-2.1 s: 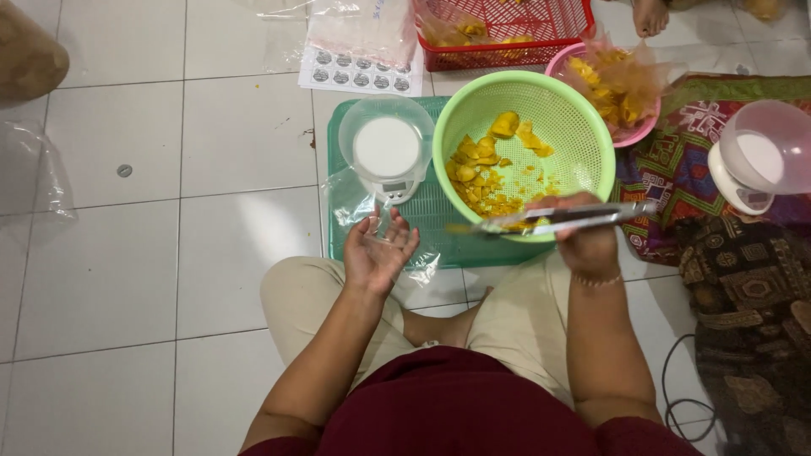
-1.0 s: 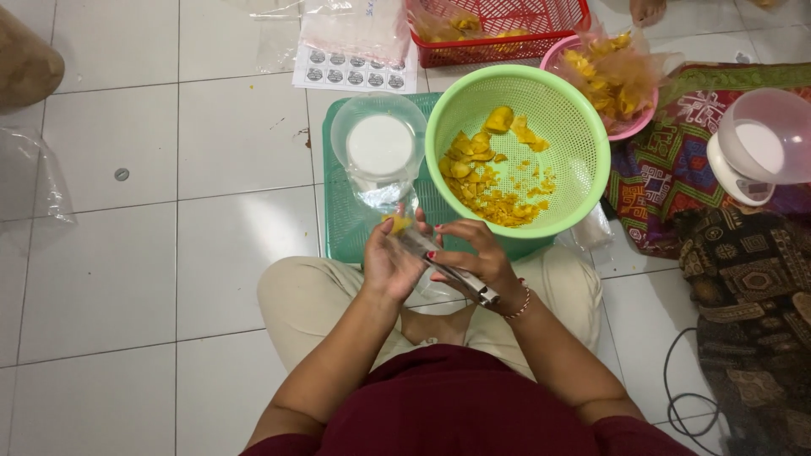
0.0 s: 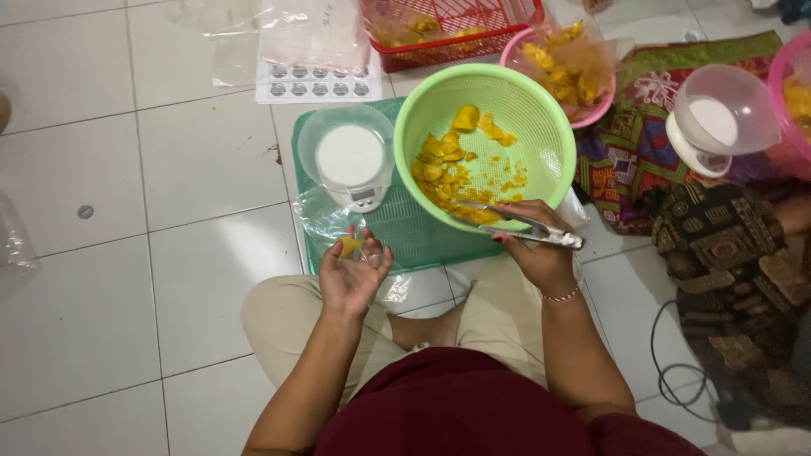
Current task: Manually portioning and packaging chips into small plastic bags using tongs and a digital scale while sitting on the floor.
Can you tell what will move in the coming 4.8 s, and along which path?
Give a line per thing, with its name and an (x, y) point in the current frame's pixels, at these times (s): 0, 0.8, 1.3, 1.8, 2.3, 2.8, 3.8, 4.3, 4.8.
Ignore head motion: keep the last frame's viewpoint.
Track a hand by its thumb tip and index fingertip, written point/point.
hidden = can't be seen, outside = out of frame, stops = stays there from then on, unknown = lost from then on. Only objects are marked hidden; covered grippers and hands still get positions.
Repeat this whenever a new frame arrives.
metal tongs: (522, 225) (474, 157) (505, 171) (520, 184) (516, 185) (518, 186) (505, 185) (473, 173) (499, 239)
yellow chip: (347, 247) (347, 257) (348, 258) (354, 257) (356, 259) (361, 256) (359, 253) (358, 254) (338, 232)
left hand: (338, 242)/(348, 226) (340, 253)/(348, 239) (341, 255)/(349, 241) (347, 254)/(354, 240) (348, 253)/(357, 240) (354, 254)/(361, 240) (350, 250)/(359, 236) (348, 251)/(357, 236) (322, 228)/(335, 216)
right hand: (490, 235)/(505, 210) (463, 165)/(473, 151) (484, 181)/(498, 162) (498, 197)/(523, 166) (495, 201)/(520, 167) (498, 202)/(523, 168) (484, 201)/(501, 170) (461, 182)/(461, 165) (480, 255)/(486, 232)

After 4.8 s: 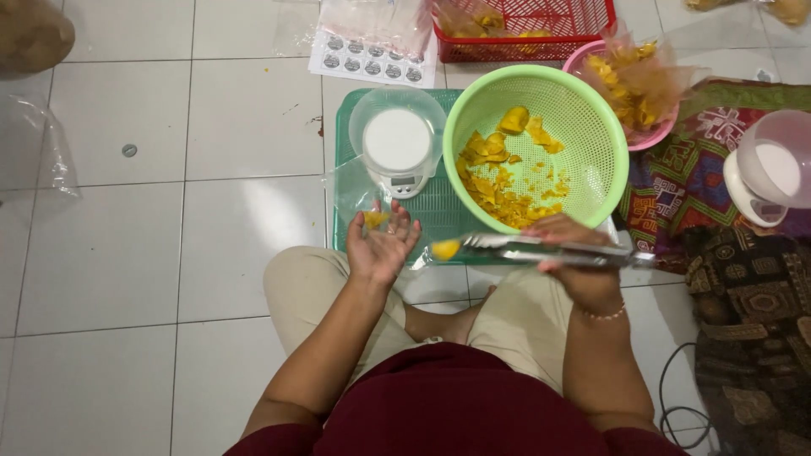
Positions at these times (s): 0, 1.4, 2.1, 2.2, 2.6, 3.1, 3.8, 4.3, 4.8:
metal tongs: (547, 251) (539, 190) (524, 257) (500, 259) (477, 263) (458, 271) (572, 216) (531, 195) (547, 190)
small clear plastic bag: (373, 213) (373, 227) (374, 220) (375, 221) (375, 225) (386, 230) stops
yellow chip: (375, 219) (372, 237) hidden hidden hidden hidden hidden hidden hidden
yellow chip: (445, 248) (385, 246) (386, 230) (387, 229) hidden hidden hidden hidden hidden
yellow chip: hidden hidden (426, 257) (414, 258) (384, 242) hidden hidden hidden hidden
left hand: (360, 213)/(375, 203) (360, 233)/(377, 220) (359, 217)/(373, 208) (360, 217)/(375, 207) (361, 220)/(374, 206) (376, 224)/(388, 210) (367, 224)/(381, 212) (365, 229)/(381, 219) (370, 230)/(383, 217)
right hand: (525, 264)/(535, 241) (518, 192)/(532, 177) (494, 277)/(502, 237) (471, 282)/(479, 242) (448, 279)/(456, 249) (438, 283)/(442, 258) (540, 221)/(561, 202) (513, 201)/(527, 182) (526, 196)/(538, 181)

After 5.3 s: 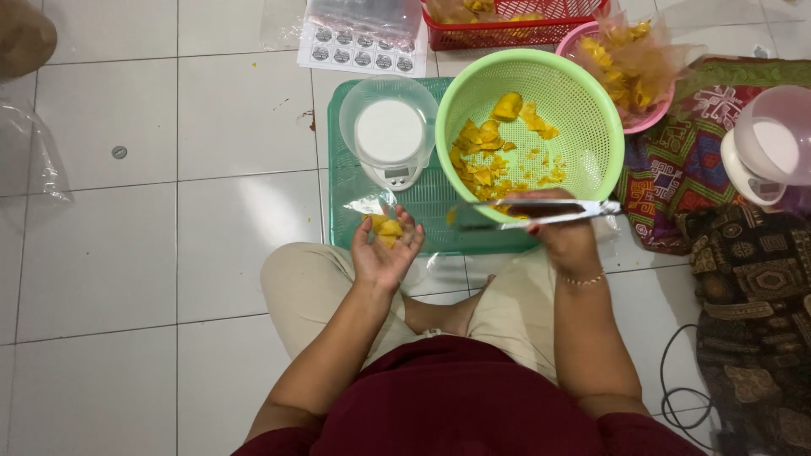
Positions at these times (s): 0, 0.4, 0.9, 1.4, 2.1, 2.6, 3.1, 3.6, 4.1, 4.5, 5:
metal tongs: (537, 214) (483, 250) (516, 237) (523, 232) (567, 205) (570, 207) (572, 206) (569, 207) (567, 206) (570, 208) (575, 207)
right hand: (521, 225)/(525, 196) (462, 277)/(463, 234) (494, 268)/(499, 212) (502, 262)/(506, 204) (535, 214)/(558, 190) (534, 213)/(561, 190) (537, 212)/(564, 188) (535, 214)/(563, 188) (534, 214)/(563, 188) (536, 214)/(567, 188) (540, 215)/(571, 188)

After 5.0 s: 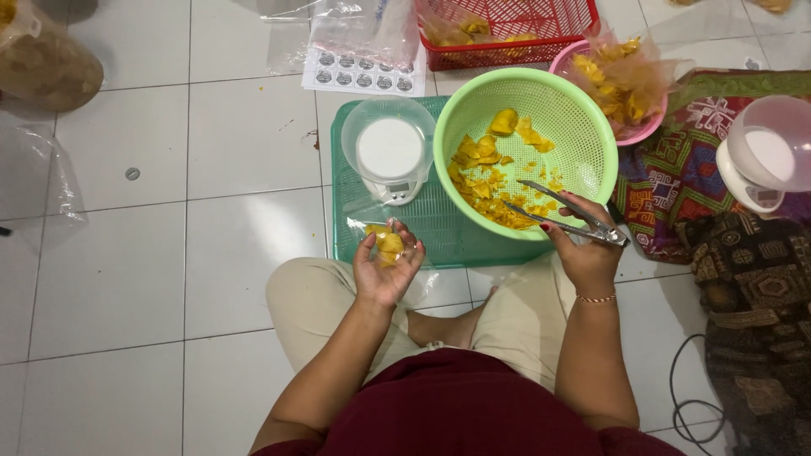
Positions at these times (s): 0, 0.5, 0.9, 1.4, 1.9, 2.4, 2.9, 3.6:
metal tongs: (570, 215) (573, 214) (580, 219) (579, 214) (585, 216) (561, 211) (558, 204) (545, 199)
small clear plastic bag: (381, 237) (383, 237) (394, 239) (429, 209) (470, 187) (492, 191) (487, 173) (487, 173)
tall clear tub of chips: (43, 56) (43, 56) (43, 56) (43, 56) (43, 56) (43, 56) (43, 56) (259, 79)
left hand: (371, 234)/(388, 221) (371, 233)/(389, 220) (381, 233)/(400, 219) (414, 211)/(441, 198) (462, 173)/(479, 179) (477, 170)/(489, 177) (427, 187)/(446, 175) (243, 111)/(233, 132)
right hand: (537, 223)/(566, 197) (542, 221)/(571, 196) (548, 224)/(578, 200) (543, 228)/(586, 189) (547, 231)/(587, 189) (530, 231)/(562, 187) (529, 225)/(556, 182) (528, 213)/(537, 194)

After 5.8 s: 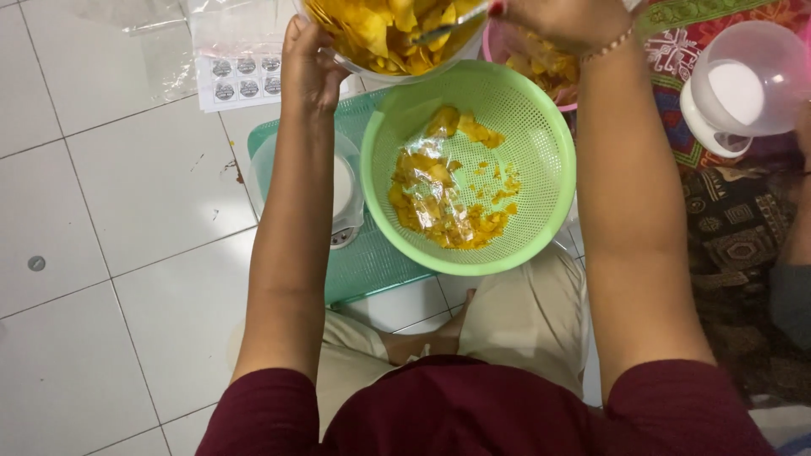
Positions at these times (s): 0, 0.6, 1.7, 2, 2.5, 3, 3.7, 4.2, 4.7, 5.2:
metal tongs: (456, 24) (545, 93) (524, 29) (609, 62) (552, 66) (593, 94) (593, 102) (569, 148) (598, 173) (585, 178)
tall clear tub of chips: (393, 23) (406, 30) (415, 38) (418, 39) (420, 37) (425, 40) (426, 42) (421, 40) (407, 26) (208, 39)
left hand: (326, 40)/(314, 38) (334, 38)/(319, 42) (340, 33)/(325, 45) (340, 27)/(323, 42) (344, 32)/(328, 41) (343, 36)/(327, 40) (344, 28)/(327, 40) (343, 34)/(324, 39) (332, 27)/(318, 35) (135, 72)/(148, 44)
right hand: (493, 3)/(503, 9) (508, 143)/(527, 62) (585, 20)/(597, 14) (562, 103)/(595, 13) (517, 121)/(524, 23) (536, 155)/(554, 49) (544, 137)/(568, 58) (540, 189)/(547, 114) (564, 210)/(596, 140) (560, 201)/(592, 154)

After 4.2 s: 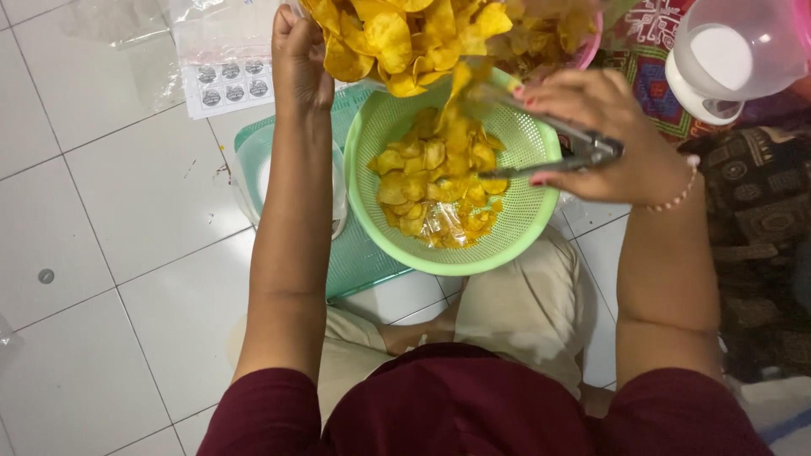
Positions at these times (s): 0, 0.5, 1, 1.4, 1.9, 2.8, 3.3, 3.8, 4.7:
metal tongs: (553, 139) (584, 164) (575, 168) (556, 163) (553, 161) (545, 168) (561, 167) (544, 193) (568, 153)
small clear plastic bag: (442, 224) (442, 224) (442, 224) (442, 224) (442, 224) (442, 224) (442, 224) (450, 199) (427, 152)
tall clear tub of chips: (395, 33) (380, 18) (176, 48) (13, 174) (86, 247) (134, 107) stops
left hand: (316, 32)/(297, 38) (304, 26)/(291, 35) (104, 90)/(119, 58) (13, 244)/(28, 221) (78, 292)/(82, 278) (161, 144)/(166, 147) (169, 168)/(157, 161) (459, 194)/(462, 195) (442, 167)/(440, 166)
right hand: (526, 183)/(526, 105) (551, 204)/(581, 129) (550, 192)/(581, 142) (536, 185)/(566, 139) (538, 180)/(565, 138) (524, 184)/(556, 141) (553, 165)/(556, 155) (542, 201)/(547, 175) (599, 134)/(579, 118)

